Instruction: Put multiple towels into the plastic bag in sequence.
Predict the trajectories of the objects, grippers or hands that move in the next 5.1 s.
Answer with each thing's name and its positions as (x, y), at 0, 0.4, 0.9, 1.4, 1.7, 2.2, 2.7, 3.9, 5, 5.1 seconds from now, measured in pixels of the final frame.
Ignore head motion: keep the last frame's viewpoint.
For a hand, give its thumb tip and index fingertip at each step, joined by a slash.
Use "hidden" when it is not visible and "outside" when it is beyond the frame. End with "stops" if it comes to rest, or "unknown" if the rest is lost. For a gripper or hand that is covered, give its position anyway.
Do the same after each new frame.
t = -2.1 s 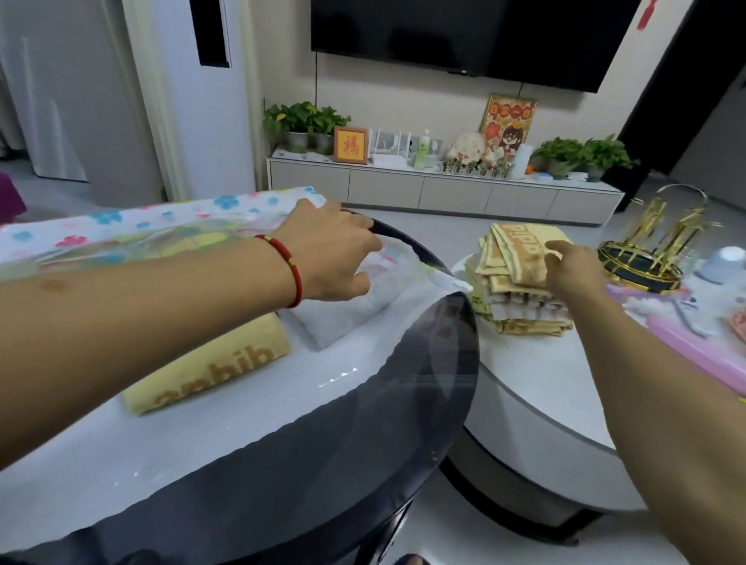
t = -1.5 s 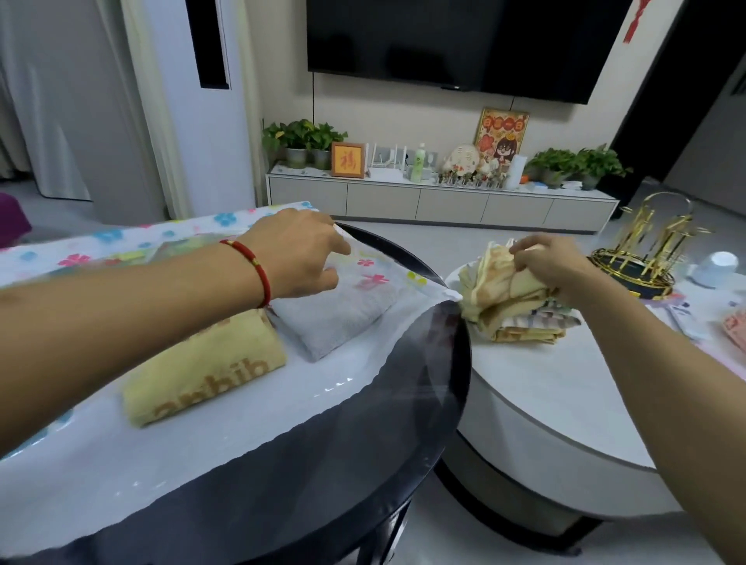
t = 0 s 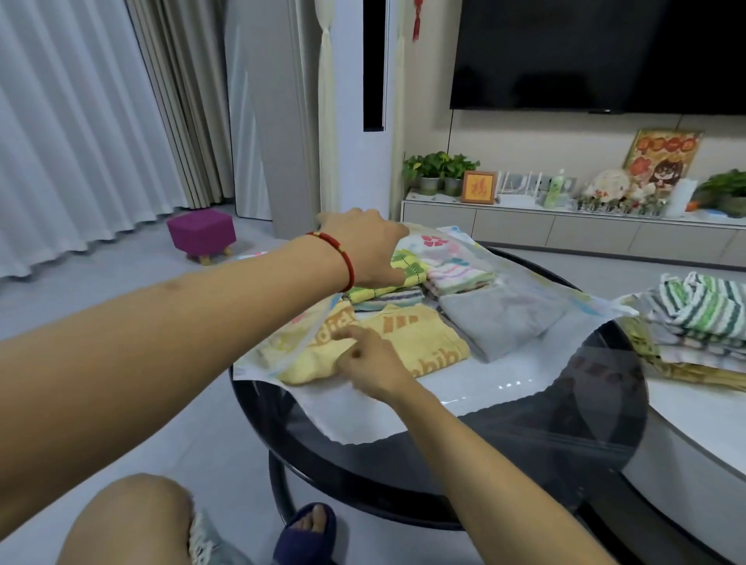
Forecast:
floral clear plastic bag: (402, 315) (414, 317) (413, 316) (397, 313) (421, 310) (428, 304) (396, 311) (442, 306) (373, 326) (381, 321)
yellow lettered towel: (312, 350) (334, 352) (328, 353) (320, 364) (315, 371) stops
green and white striped towel: (699, 305) (699, 305) (699, 305) (699, 305) (714, 300) (744, 307) (534, 332) (531, 300) stops
white towel with red and blue stripes: (694, 346) (694, 346) (694, 346) (694, 346) (694, 346) (694, 346) (694, 346) (697, 317) (566, 387) (495, 361)
left hand: (401, 269)/(397, 236) (414, 275)/(403, 245) (423, 288)/(423, 253) (530, 299)/(526, 276) (562, 282)/(552, 267) (542, 275)/(540, 258) (519, 241)/(527, 202) (572, 314)/(597, 299) (399, 312)/(445, 268) (385, 310)/(431, 255)
right hand: (347, 360)/(333, 336) (402, 358)/(408, 346) (385, 362)/(369, 348) (692, 329)/(680, 334) outside outside/(741, 282) (544, 307)/(524, 294) (732, 317)/outside (616, 364)/(575, 315) (531, 353)/(498, 307)

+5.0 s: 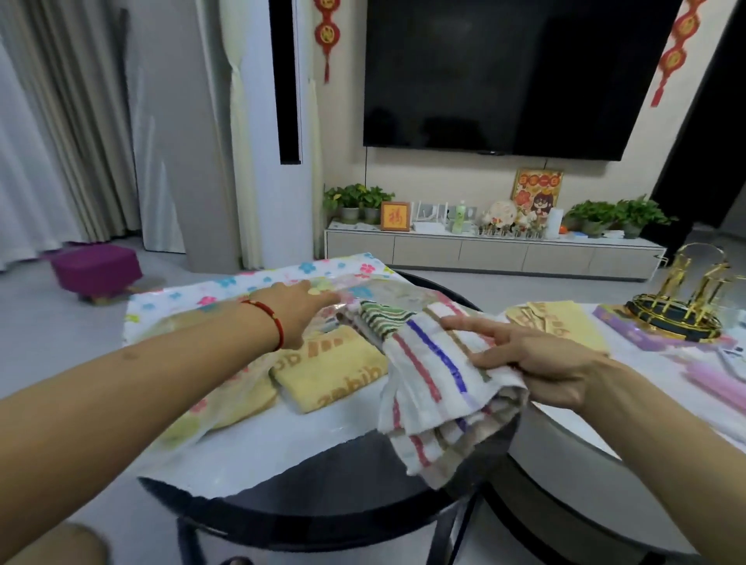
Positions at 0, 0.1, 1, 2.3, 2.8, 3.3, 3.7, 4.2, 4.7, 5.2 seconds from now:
floral clear plastic bag: (274, 355) (282, 349) (293, 348) (324, 349) (286, 356) (295, 330) (292, 332) (294, 334) (305, 348) (333, 345)
white towel with red and blue stripes: (443, 390) (387, 375) (321, 352) stops
yellow lettered towel: (557, 323) (557, 323) (557, 323) (571, 344) (394, 395) (248, 357) (236, 355) (213, 378) (228, 376) (228, 376)
left hand: (299, 339)/(341, 294) (285, 338)/(327, 282) (379, 321)/(386, 280) (421, 325)/(426, 309) (311, 330)/(324, 294) (318, 268)/(319, 232) (321, 274)/(323, 237) (323, 282)/(327, 244) (388, 311)/(392, 275) (455, 318)/(456, 294)
right hand: (472, 365)/(441, 327) (409, 364)/(382, 325) (442, 374)/(433, 370) (578, 328)/(579, 312) (412, 363)/(406, 339) (232, 390)/(237, 369) (200, 368)/(206, 357) (217, 389)/(231, 346) (423, 384)/(414, 379) (575, 340)/(573, 330)

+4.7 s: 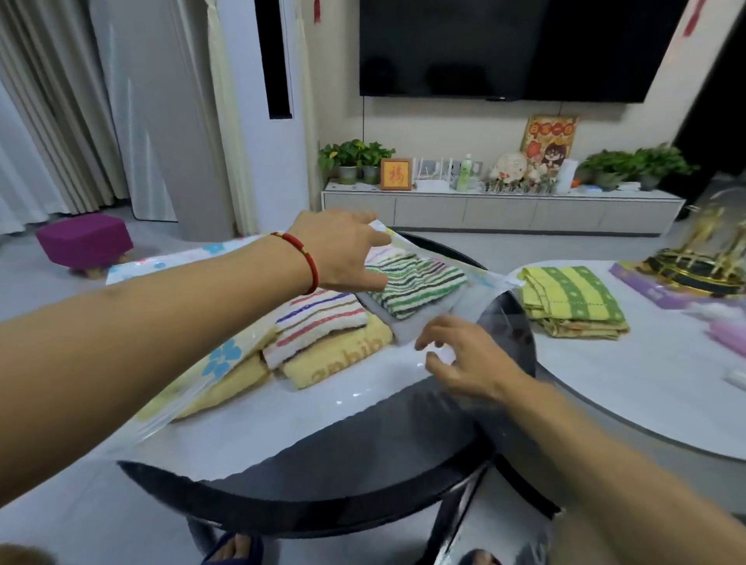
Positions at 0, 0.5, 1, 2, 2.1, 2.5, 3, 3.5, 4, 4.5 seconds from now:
floral clear plastic bag: (297, 320) (330, 316) (349, 302) (276, 313) (277, 314) (298, 318) (342, 306) (314, 307) (265, 322) (269, 298)
green and yellow patterned towel: (571, 295) (563, 290) (557, 292) (359, 268) (364, 272) (363, 286) stops
yellow lettered towel: (580, 327) (580, 327) (580, 327) (580, 327) (580, 327) (580, 327) (569, 300) (577, 310) (444, 359) (277, 292)
left hand: (390, 276)/(394, 234) (466, 282)/(467, 255) (469, 271)/(469, 254) (396, 213)/(402, 181) (401, 220)/(406, 188) (446, 280)/(453, 259) (468, 293)/(476, 277) (426, 290)/(438, 269) (324, 291)/(330, 241) (334, 193)/(327, 200)
right hand: (431, 355)/(421, 350) (596, 302)/(594, 291) (576, 291)/(577, 286) (366, 295)/(361, 284) (384, 310)/(371, 301) (562, 315)/(545, 317) (588, 311)/(601, 317) (598, 304)/(593, 299) (468, 331)/(467, 305) (275, 318)/(275, 309)

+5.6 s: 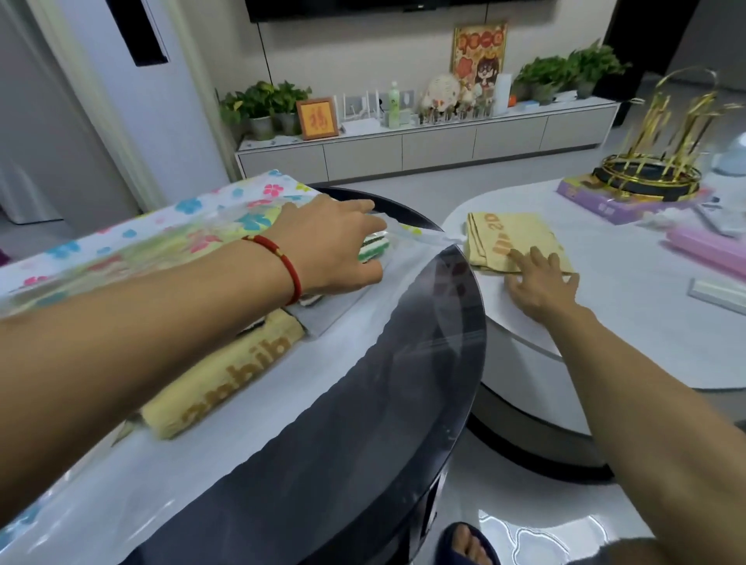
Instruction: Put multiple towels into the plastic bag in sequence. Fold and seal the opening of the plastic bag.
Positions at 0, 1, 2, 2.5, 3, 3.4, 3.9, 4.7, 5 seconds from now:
floral clear plastic bag: (175, 320) (34, 379) outside outside hidden hidden hidden (31, 387) (85, 363)
yellow lettered towel: (515, 242) (553, 312) (131, 270) (141, 287) stops
left hand: (376, 261)/(382, 229) (299, 290)/(329, 238) (150, 90)/(175, 129) unknown
right hand: (512, 274)/(513, 255) (578, 326)/(598, 314) (114, 252)/(121, 224) (146, 398)/(165, 343) (277, 335)/(263, 289) (366, 341)/(352, 308) (408, 414)/(392, 378) (161, 526)/(166, 463) outside

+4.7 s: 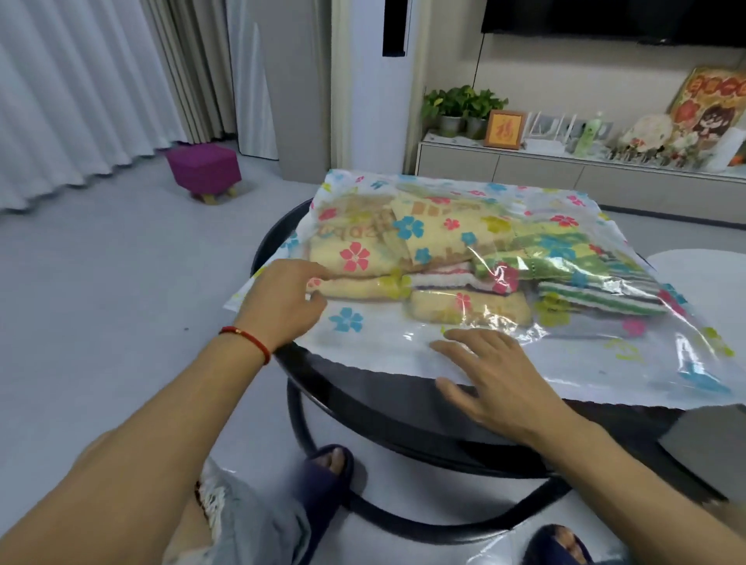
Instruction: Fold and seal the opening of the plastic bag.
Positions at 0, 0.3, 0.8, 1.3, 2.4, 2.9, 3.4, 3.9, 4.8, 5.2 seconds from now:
floral clear plastic bag: (466, 262) (453, 262) (448, 267) (473, 274) (499, 279) (494, 276) (479, 278) (486, 281) (483, 275) (486, 275)
small white slider clip: hidden hidden hidden (723, 403) (721, 407) (673, 404) (648, 400) (661, 397) (661, 390) (656, 397)
left hand: (317, 292)/(330, 273) (249, 302)/(254, 305) (513, 371)/(520, 338) (725, 424)/(709, 374) (723, 412)/(691, 408) (667, 403)/(647, 403) (646, 399)/(637, 389) (665, 402)/(644, 392) (645, 388)/(642, 395) (662, 405)/(651, 390)
right hand: (441, 379)/(439, 346) (299, 344)/(299, 307) (619, 328)/(619, 316) (703, 383)/(691, 385) (729, 385)/(734, 403) (743, 392)/(734, 404) (727, 396)/outside (684, 398)/(688, 402) (679, 395)/(671, 390) (689, 408)/(685, 400)

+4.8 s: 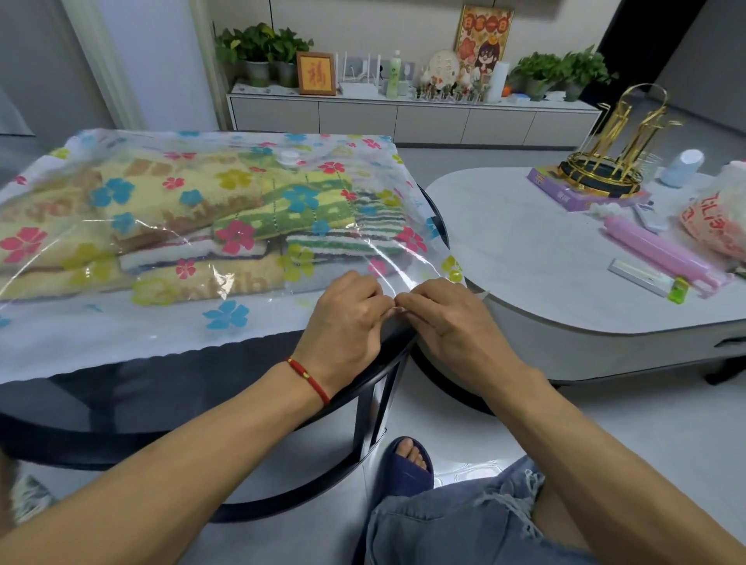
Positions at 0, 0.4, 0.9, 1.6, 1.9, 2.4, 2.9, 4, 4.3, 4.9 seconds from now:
floral clear plastic bag: (186, 233) (192, 233) (191, 239) (187, 233) (188, 229) (184, 231) (189, 235) (202, 235) stops
small white slider clip: (394, 305) (390, 313) (341, 324) (280, 321) (215, 322) (159, 328) (77, 341) outside outside outside
left hand: (383, 307)/(381, 315) (394, 319)/(387, 307) (340, 325)/(334, 321) (276, 326)/(272, 320) (209, 327)/(203, 323) (151, 330)/(146, 324) (69, 340)/(69, 332) outside outside outside
right hand: (408, 305)/(406, 301) (425, 312)/(422, 307) (425, 316)/(423, 309) (339, 324)/(334, 305) (341, 317)/(329, 311) (250, 320)/(228, 317) (123, 339)/(108, 330) (58, 357)/(32, 354) (66, 359)/(33, 357) (60, 360)/(48, 361)

